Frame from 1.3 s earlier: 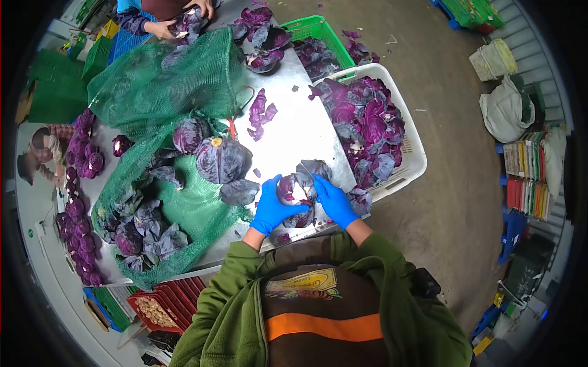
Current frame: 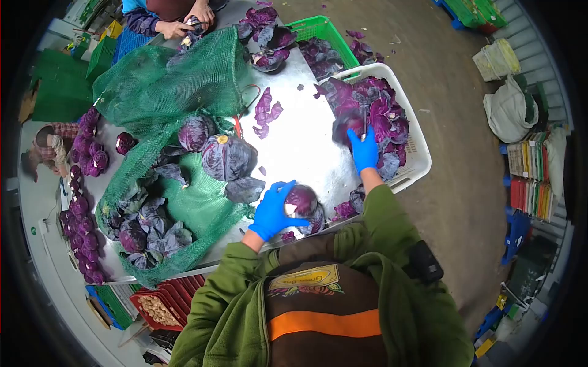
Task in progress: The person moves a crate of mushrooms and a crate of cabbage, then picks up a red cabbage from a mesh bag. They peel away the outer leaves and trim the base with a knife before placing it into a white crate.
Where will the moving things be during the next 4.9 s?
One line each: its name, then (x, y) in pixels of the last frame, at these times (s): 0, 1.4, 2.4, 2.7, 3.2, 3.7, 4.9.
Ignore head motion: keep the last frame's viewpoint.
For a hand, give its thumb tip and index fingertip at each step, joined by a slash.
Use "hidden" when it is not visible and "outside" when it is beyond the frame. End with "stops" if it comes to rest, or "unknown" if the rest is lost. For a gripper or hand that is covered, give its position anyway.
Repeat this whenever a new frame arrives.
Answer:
red cabbage head: (300, 201) (309, 190) (309, 197) (305, 202) (305, 202) (301, 182) (307, 181)
small knife: (365, 128) (315, 181) (322, 165) (323, 152) (332, 172) (317, 176) (315, 166)
bunch of blue-purple outer cabbage leaves: (349, 127) (359, 136) stops
narrow purple cabbage leaf strip: hidden hidden (320, 177) (310, 166) (300, 165) hidden hidden
broad purple cabbage leaf: hidden hidden hidden hidden (322, 182) (338, 150) (338, 150)
left hand: (307, 223)/(295, 183) (321, 208)/(296, 173) (307, 218)/(301, 180) (308, 222)/(296, 192) (312, 220)/(296, 188) (316, 197)/(287, 173) (320, 197)/(296, 171)
right hand: (349, 132)/(358, 129) (319, 189)/(324, 177) (318, 183)/(323, 183) (316, 168)/(325, 167) (326, 175)/(331, 167) (322, 183)/(322, 172) (323, 169)/(325, 163)

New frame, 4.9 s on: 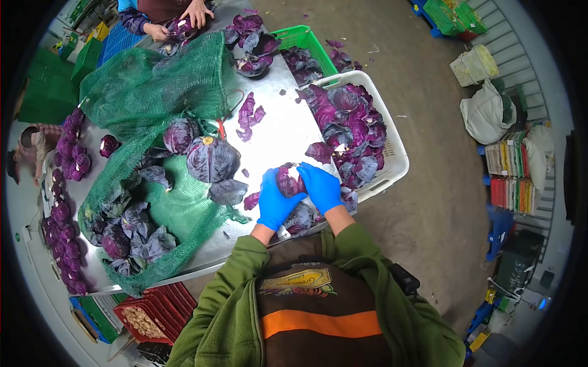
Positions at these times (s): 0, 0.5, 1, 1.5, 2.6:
red cabbage head: (290, 181) (286, 194) (278, 190) (280, 186) (275, 200)
small knife: (298, 167) (314, 163) (312, 168) (299, 198) (346, 145)
left hand: (304, 196)/(279, 171) (294, 212)/(269, 184) (291, 206)/(263, 175) (293, 202)/(266, 171) (272, 212)/(267, 191)
right hand: (305, 169)/(307, 164) (300, 185)/(302, 176) (315, 174)/(320, 166) (311, 203)/(315, 203) (337, 151)/(344, 148)

